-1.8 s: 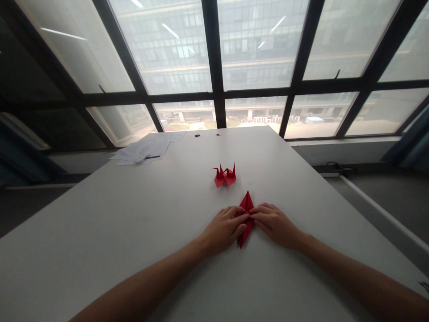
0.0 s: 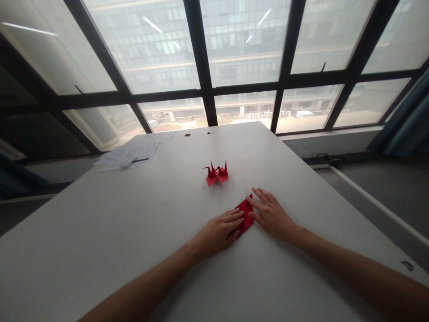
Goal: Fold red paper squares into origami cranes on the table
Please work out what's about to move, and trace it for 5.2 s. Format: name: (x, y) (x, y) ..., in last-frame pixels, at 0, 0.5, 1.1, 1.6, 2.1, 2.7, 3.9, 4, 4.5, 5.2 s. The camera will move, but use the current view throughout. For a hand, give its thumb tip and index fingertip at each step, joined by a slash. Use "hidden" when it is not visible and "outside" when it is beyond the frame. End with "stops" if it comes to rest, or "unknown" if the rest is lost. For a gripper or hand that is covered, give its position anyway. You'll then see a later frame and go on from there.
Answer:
left hand: (240, 231)/(250, 220) (240, 232)/(250, 221) (240, 233)/(250, 221) (241, 254)/(243, 220) (245, 274)/(236, 228) (245, 274)/(236, 228) (241, 239)/(243, 216) (235, 224)/(237, 208) (230, 217)/(233, 215) (232, 220)/(235, 219)
right hand: (252, 212)/(247, 198) (252, 210)/(251, 196) (247, 218)/(243, 200) (248, 217)/(245, 198) (252, 209)/(252, 192) (246, 219)/(243, 199) (249, 218)/(239, 207) (249, 218)/(241, 207) (253, 212)/(249, 211) (252, 216)/(249, 220)

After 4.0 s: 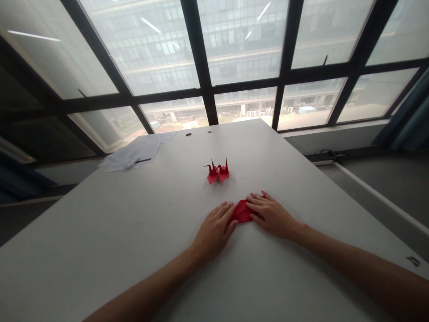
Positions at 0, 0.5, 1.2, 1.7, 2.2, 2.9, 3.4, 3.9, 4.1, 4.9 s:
red folded origami paper: (243, 212) (249, 217) (247, 217) (247, 219) (245, 216) (250, 214) (246, 215) (244, 215) (244, 215) (246, 206)
left hand: (236, 222)/(238, 206) (231, 215)/(235, 213) (233, 218)/(237, 217) (250, 240)/(247, 211) (233, 239)/(220, 211) (243, 241)/(243, 212) (242, 234)/(245, 212) (236, 220)/(242, 217) (237, 219)/(243, 213) (247, 244)/(248, 216)
right hand: (251, 216)/(243, 205) (254, 210)/(250, 209) (253, 213)/(251, 217) (246, 232)/(242, 208) (246, 235)/(242, 209) (253, 222)/(255, 198) (248, 230)/(242, 208) (251, 218)/(242, 217) (252, 212)/(248, 213) (251, 219)/(245, 209)

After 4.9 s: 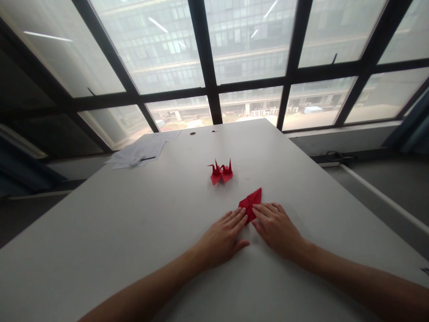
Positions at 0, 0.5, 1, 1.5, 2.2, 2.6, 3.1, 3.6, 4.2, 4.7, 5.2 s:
red folded origami paper: (249, 207) (249, 207) (248, 208) (246, 211) (249, 211) (248, 213) (248, 217) stops
left hand: (250, 245)/(251, 217) (249, 242)/(251, 218) (245, 251)/(249, 219) (226, 271)/(235, 235) (242, 234)/(248, 222) (242, 230)/(246, 225) (240, 230)/(248, 226) (237, 223)/(247, 219) (241, 222)/(244, 221) stops
right hand: (254, 220)/(249, 210) (253, 223)/(256, 201) (249, 231)/(242, 207) (248, 232)/(241, 208) (252, 224)/(243, 211) (253, 220)/(245, 212) (255, 223)/(248, 221) (253, 223)/(249, 219) (255, 217)/(250, 219) (252, 218)/(250, 222) (255, 216)/(251, 220)

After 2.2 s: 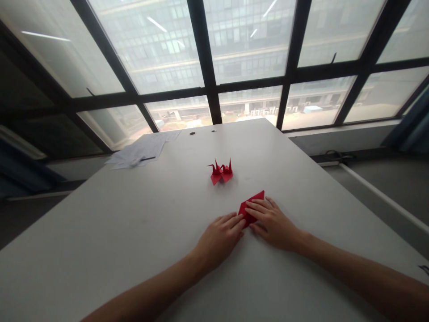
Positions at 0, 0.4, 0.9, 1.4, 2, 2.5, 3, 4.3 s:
red folded origami paper: (249, 210) (248, 212) (249, 216) (248, 216) (247, 218) (248, 219) (247, 218) (248, 222)
left hand: (243, 233)/(248, 222) (242, 230)/(247, 224) (240, 229)/(248, 225) (237, 223)/(247, 218) (241, 221)/(244, 221) (244, 222)/(246, 219) (243, 221)/(246, 220) (232, 203)/(235, 204)
right hand: (252, 223)/(243, 210) (254, 219)/(245, 211) (255, 222)/(248, 220) (253, 222)/(249, 218) (255, 216)/(250, 219) (253, 217)/(250, 221) (255, 215)/(251, 219) (255, 218)/(253, 224)

